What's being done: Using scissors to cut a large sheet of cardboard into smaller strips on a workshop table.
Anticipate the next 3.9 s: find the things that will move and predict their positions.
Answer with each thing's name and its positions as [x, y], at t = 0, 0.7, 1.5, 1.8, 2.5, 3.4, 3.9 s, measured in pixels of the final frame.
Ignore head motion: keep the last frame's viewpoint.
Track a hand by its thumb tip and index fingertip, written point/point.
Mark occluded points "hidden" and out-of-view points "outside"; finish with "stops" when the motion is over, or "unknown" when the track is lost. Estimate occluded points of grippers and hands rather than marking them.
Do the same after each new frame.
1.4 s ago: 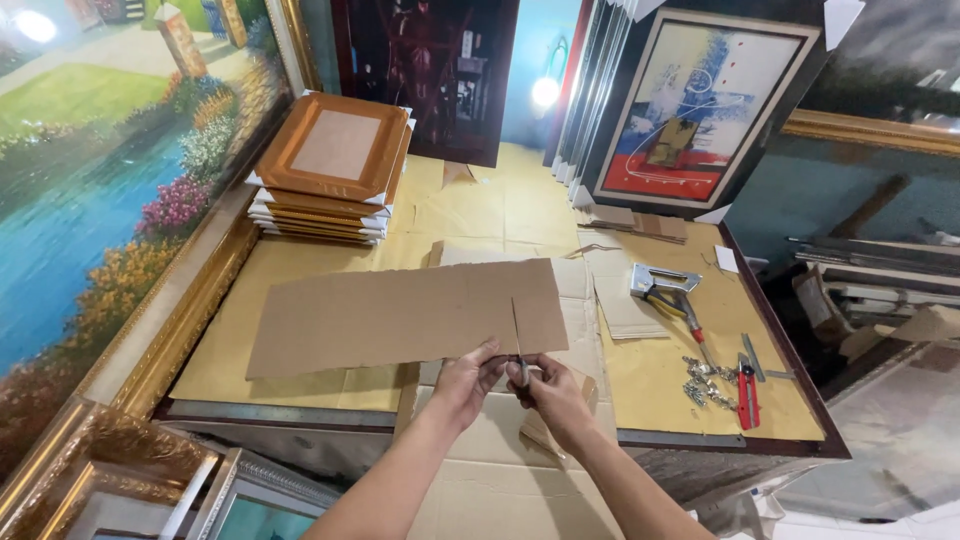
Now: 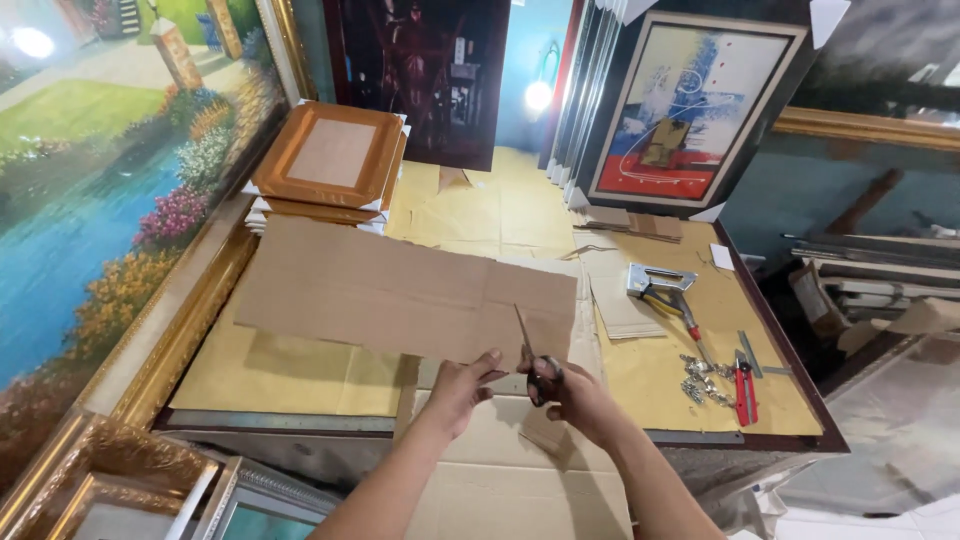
long brown cardboard sheet: [408, 294] [426, 316] [478, 294] [491, 320] [441, 315] [373, 326] [402, 310]
dark-handled scissors: [531, 361] [546, 351] [567, 326] [577, 333] [563, 351] [512, 373] [503, 367]
left hand: [500, 353]/[500, 357] [525, 362]/[527, 367] [590, 443]/[603, 443] [506, 341]/[538, 370] [506, 354]/[504, 358] [448, 321]/[450, 323] [478, 327]/[479, 337]
right hand: [540, 365]/[520, 371] [536, 348]/[537, 348] [558, 324]/[551, 330] [574, 333]/[571, 344] [550, 347]/[548, 350] [512, 381]/[491, 381] [500, 380]/[487, 378]

